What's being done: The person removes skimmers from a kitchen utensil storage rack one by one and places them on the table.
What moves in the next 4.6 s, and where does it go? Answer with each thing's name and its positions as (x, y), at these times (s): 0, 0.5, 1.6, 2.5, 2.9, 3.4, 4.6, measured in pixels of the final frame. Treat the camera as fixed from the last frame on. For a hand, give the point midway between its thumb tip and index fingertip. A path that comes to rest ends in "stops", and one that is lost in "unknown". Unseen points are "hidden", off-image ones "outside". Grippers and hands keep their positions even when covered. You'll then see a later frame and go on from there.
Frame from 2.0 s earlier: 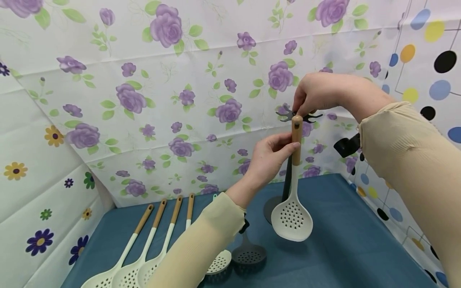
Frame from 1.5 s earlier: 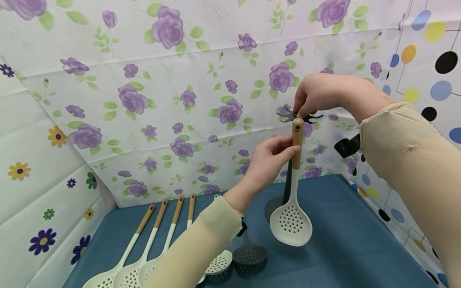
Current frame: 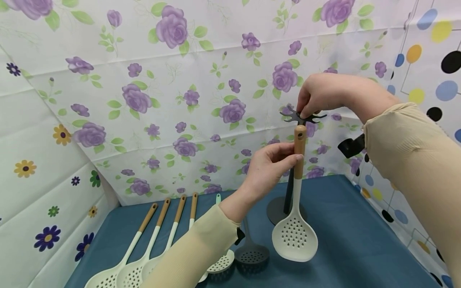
white skimmer with wooden handle: (296, 210) (289, 211) (255, 216) (225, 224) (213, 226) (193, 228) (137, 230)
left hand: (297, 151) (287, 153) (250, 159) (215, 167) (200, 169) (176, 169) (108, 173)

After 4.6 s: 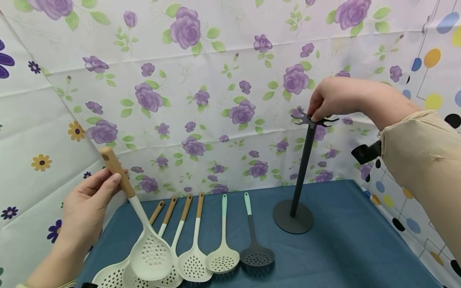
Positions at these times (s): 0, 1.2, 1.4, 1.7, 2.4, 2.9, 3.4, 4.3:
white skimmer with wooden handle: (146, 226) (87, 238) (84, 241) (73, 246) (70, 256) (88, 251) (98, 249) (111, 231)
left hand: (121, 170) (61, 179) (57, 180) (52, 184) (62, 195) (88, 193) (104, 195) (114, 202)

